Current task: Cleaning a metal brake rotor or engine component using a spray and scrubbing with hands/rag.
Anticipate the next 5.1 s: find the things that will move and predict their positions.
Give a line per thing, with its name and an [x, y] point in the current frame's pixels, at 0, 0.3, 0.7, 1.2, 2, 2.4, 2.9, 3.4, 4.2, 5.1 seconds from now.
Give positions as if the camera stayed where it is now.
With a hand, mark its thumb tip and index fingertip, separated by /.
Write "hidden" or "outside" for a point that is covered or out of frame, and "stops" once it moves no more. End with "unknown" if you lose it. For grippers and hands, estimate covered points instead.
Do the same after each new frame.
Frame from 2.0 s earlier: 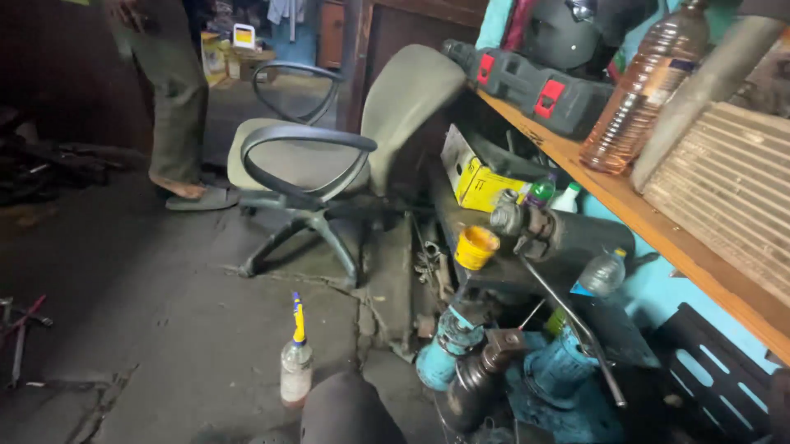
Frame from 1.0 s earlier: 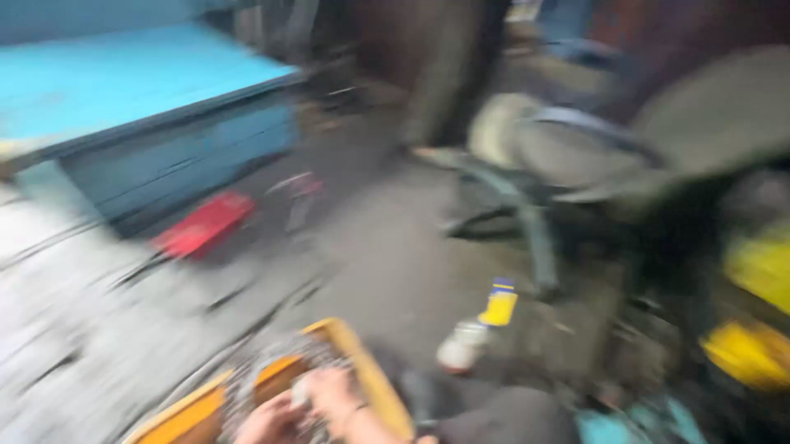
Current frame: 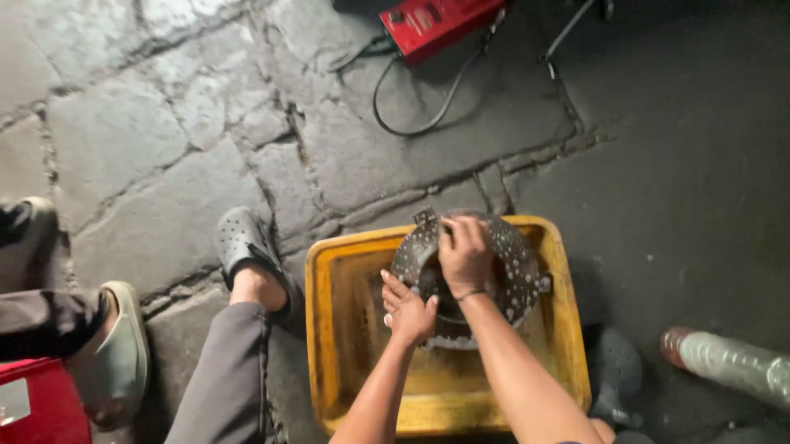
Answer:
small piece of sandpaper: [447, 228] [458, 224] [470, 219] hidden hidden hidden hidden hidden hidden hidden
left hand: [440, 298]/[381, 273] [451, 308]/[390, 273] [453, 329]/[396, 268] [452, 332]/[395, 268] [441, 321]/[400, 273] [455, 329]/[397, 265] [453, 324]/[397, 265] [457, 330]/[399, 268] stops
right hand: [446, 229]/[448, 222] [447, 251]/[438, 233] [453, 249]/[446, 225] [437, 260]/[426, 235] [438, 261]/[438, 235] [461, 259]/[462, 232] [458, 276]/[453, 247] [464, 272]/[463, 242] [468, 265]/[470, 248] [472, 246]/[479, 232]

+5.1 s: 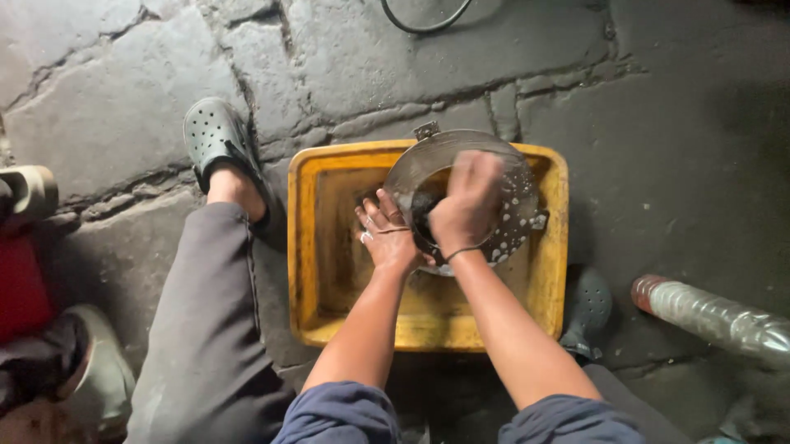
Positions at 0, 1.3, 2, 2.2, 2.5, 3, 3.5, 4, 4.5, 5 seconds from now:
right hand: [460, 175]/[468, 159] [443, 184]/[442, 154] [432, 200]/[415, 171] [424, 202]/[418, 174] [421, 200]/[415, 175] [427, 197]/[417, 166] [446, 198]/[443, 161] [456, 191]/[458, 158] [453, 191]/[451, 160] [429, 193]/[414, 162]

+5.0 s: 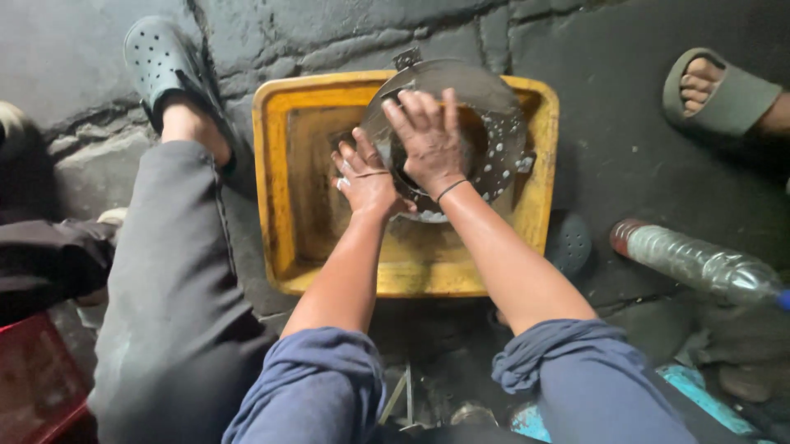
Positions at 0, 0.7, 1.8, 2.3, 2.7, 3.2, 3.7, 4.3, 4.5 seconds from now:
small piece of sandpaper: hidden hidden [458, 66] [473, 70] [485, 74] [500, 78] [508, 88] [522, 159] hidden
left hand: [416, 205]/[353, 127] [410, 189]/[353, 125] [414, 198]/[353, 124] [416, 200]/[352, 121] [414, 192]/[353, 119] [415, 200]/[352, 119] stops
right hand: [417, 129]/[400, 91] [420, 104]/[420, 72] [423, 118]/[421, 84] [415, 133]/[405, 96] [420, 126]/[420, 83] [453, 128]/[466, 82] [480, 135]/[505, 90] [480, 163]/[525, 135] [484, 156]/[525, 120]

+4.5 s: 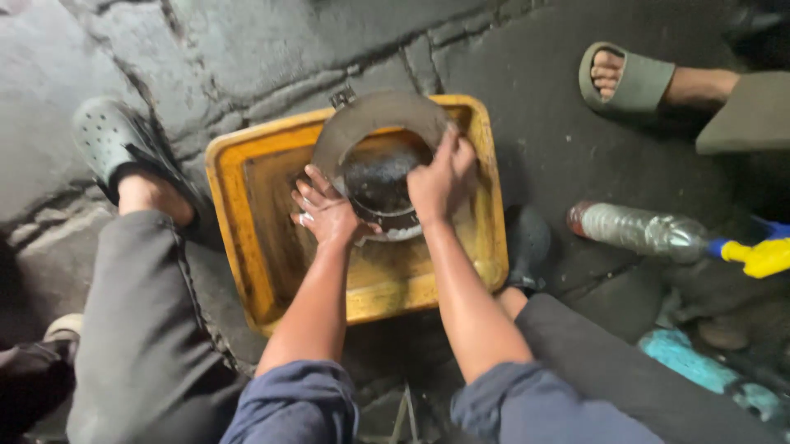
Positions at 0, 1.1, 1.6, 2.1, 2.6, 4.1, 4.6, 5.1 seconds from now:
small piece of sandpaper: hidden hidden [433, 114] [446, 135] [458, 155] hidden hidden hidden
left hand: [382, 228]/[305, 169] [380, 229]/[300, 175] [380, 229]/[299, 172] [378, 229]/[302, 168] [382, 223]/[303, 166] [386, 224]/[308, 167] [379, 211]/[309, 170] [384, 222]/[307, 168]
right hand: [431, 169]/[457, 129] [413, 152]/[442, 115] [412, 161]/[439, 121] [413, 171]/[437, 131] [418, 179]/[453, 144] [376, 149]/[373, 106] [355, 170]/[346, 134] [389, 146]/[395, 106]

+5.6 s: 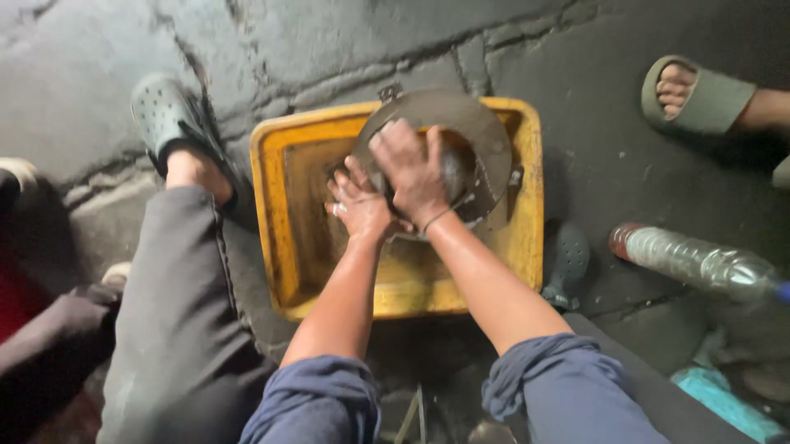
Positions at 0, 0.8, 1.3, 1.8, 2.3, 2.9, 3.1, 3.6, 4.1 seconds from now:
metal ring-shaped pressure plate: [433, 164] [437, 155] [434, 156] [438, 158] [435, 155] [425, 164] [428, 160] [425, 212] [433, 212]
small piece of sandpaper: hidden [440, 89] hidden hidden hidden [455, 118] [488, 133] [475, 187] hidden
left hand: [407, 208]/[343, 155] [413, 216]/[346, 153] [414, 216]/[347, 153] [414, 207]/[347, 154] [415, 218]/[345, 155] [391, 184]/[336, 159] [385, 180]/[344, 164] [389, 231]/[345, 222] [378, 226]/[353, 214]
right hand: [403, 158]/[391, 122] [417, 140]/[410, 101] [418, 141]/[407, 104] [387, 165]/[367, 139] [409, 148]/[389, 123] [447, 156]/[439, 119] [471, 173]/[477, 133] [465, 221]/[468, 190] [423, 260]/[437, 248]

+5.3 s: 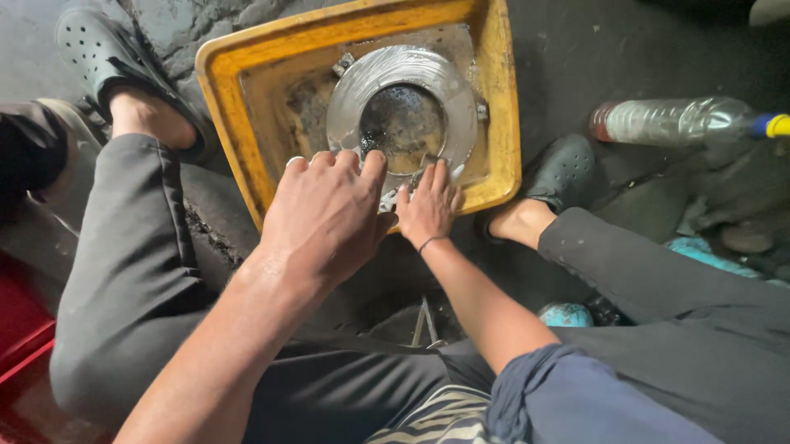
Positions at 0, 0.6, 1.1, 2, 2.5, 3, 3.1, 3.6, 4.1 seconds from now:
small piece of sandpaper: [428, 164] hidden hidden hidden hidden hidden hidden [417, 76] hidden
left hand: [392, 218]/[368, 174] [398, 218]/[373, 171] [397, 214]/[372, 169] [398, 212]/[375, 155] [401, 213]/[382, 157] [402, 212]/[383, 153] [404, 212]/[384, 158] [406, 216]/[386, 164] [407, 210]/[388, 161]
right hand: [404, 184]/[438, 158] [416, 157]/[456, 136] [425, 155]/[467, 139] [430, 124]/[460, 89] [425, 129]/[468, 96] [430, 127]/[466, 86] [409, 114]/[434, 68] [400, 137]/[413, 85] [424, 138]/[448, 93]

